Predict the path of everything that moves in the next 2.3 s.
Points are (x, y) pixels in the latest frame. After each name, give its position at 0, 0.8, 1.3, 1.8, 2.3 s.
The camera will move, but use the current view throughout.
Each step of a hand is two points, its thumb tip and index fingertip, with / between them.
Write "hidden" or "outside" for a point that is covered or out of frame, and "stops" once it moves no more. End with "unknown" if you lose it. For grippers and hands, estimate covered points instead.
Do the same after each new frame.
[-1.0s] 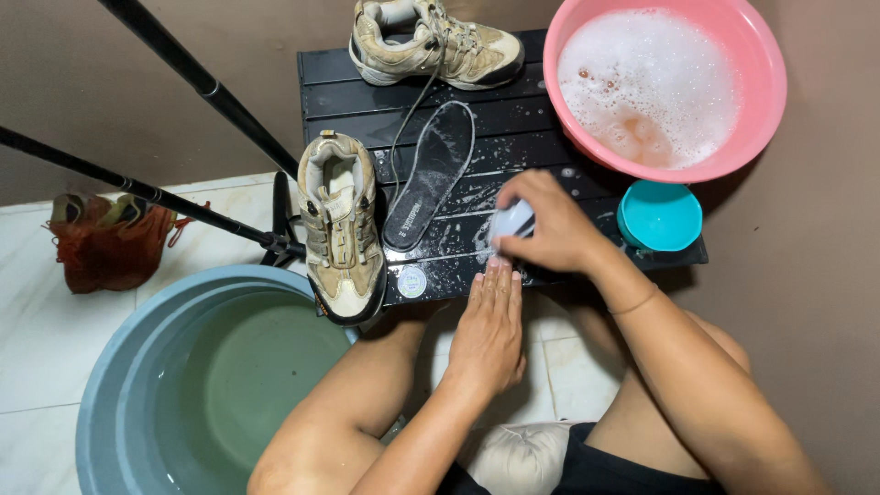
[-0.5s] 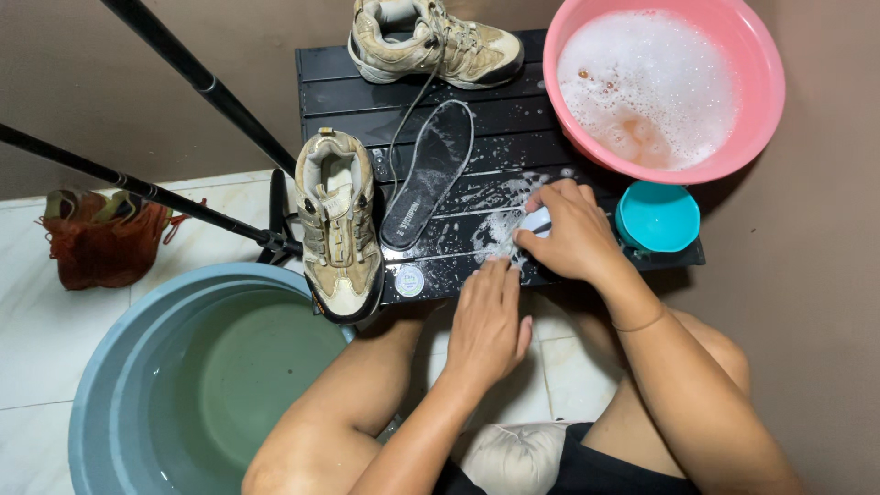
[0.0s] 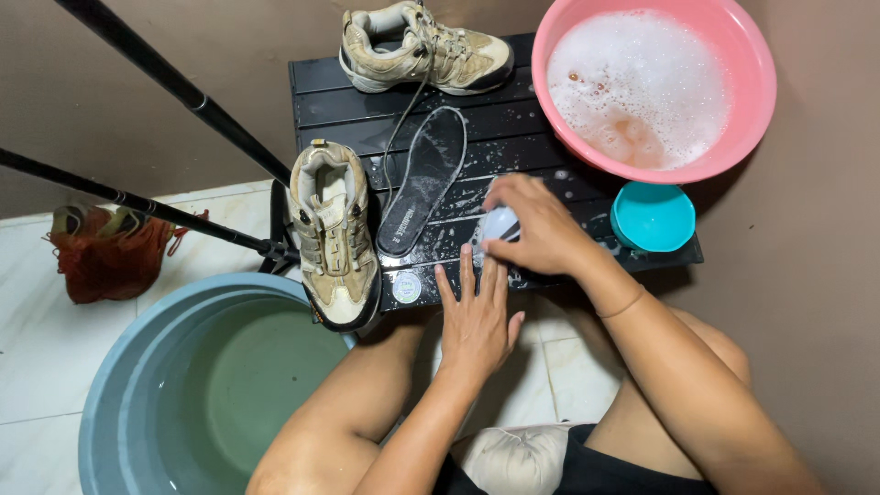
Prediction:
small white scrub brush: (499, 224) (513, 225) (512, 203) (521, 193) (521, 219)
soapy shoelace: (480, 245) (486, 233) (494, 241) (495, 247) (494, 230)
left hand: (523, 314)/(500, 258) (508, 320)/(496, 255) (526, 326)/(516, 269) (503, 292)/(484, 298) (510, 299)/(491, 249)
right hand: (488, 249)/(489, 209) (499, 251)/(503, 212) (495, 225)/(505, 195) (497, 209)/(512, 180) (505, 238)/(512, 211)

